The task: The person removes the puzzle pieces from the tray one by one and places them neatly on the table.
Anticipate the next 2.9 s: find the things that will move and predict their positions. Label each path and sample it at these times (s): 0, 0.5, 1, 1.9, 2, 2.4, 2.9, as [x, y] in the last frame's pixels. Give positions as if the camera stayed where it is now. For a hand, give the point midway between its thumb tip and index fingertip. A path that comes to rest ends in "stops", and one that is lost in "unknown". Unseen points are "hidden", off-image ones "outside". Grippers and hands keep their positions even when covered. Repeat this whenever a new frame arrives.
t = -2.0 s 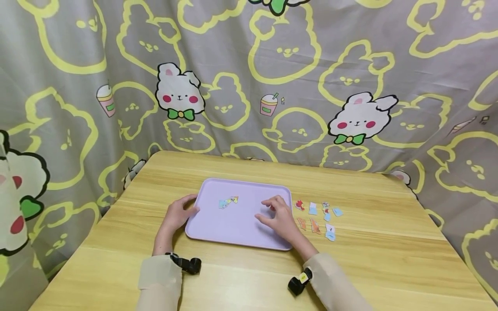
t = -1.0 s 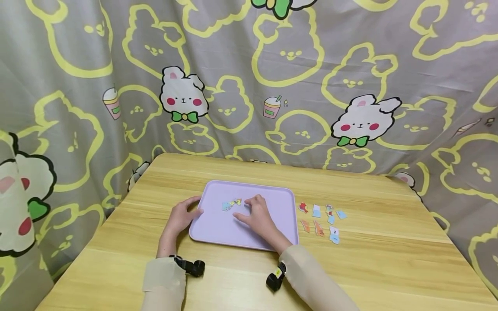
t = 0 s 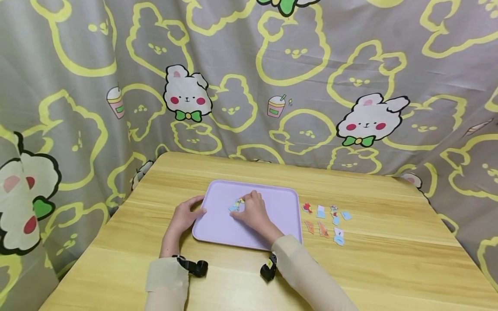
blue and yellow puzzle piece: [237, 206] [238, 206] [237, 206] [240, 206] [241, 206] [246, 207] [250, 206]
right hand: [236, 210] [238, 210] [236, 210] [241, 210] [241, 211] [246, 211] [251, 211]

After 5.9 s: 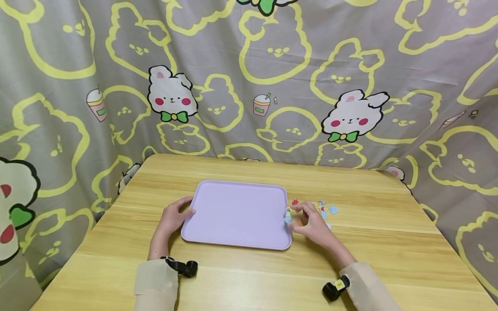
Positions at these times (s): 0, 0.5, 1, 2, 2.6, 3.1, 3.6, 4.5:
blue and yellow puzzle piece: [289, 215] [299, 220] [312, 222] [331, 226] [339, 229] stops
right hand: [290, 219] [302, 222] [315, 225] [335, 227] [343, 231] stops

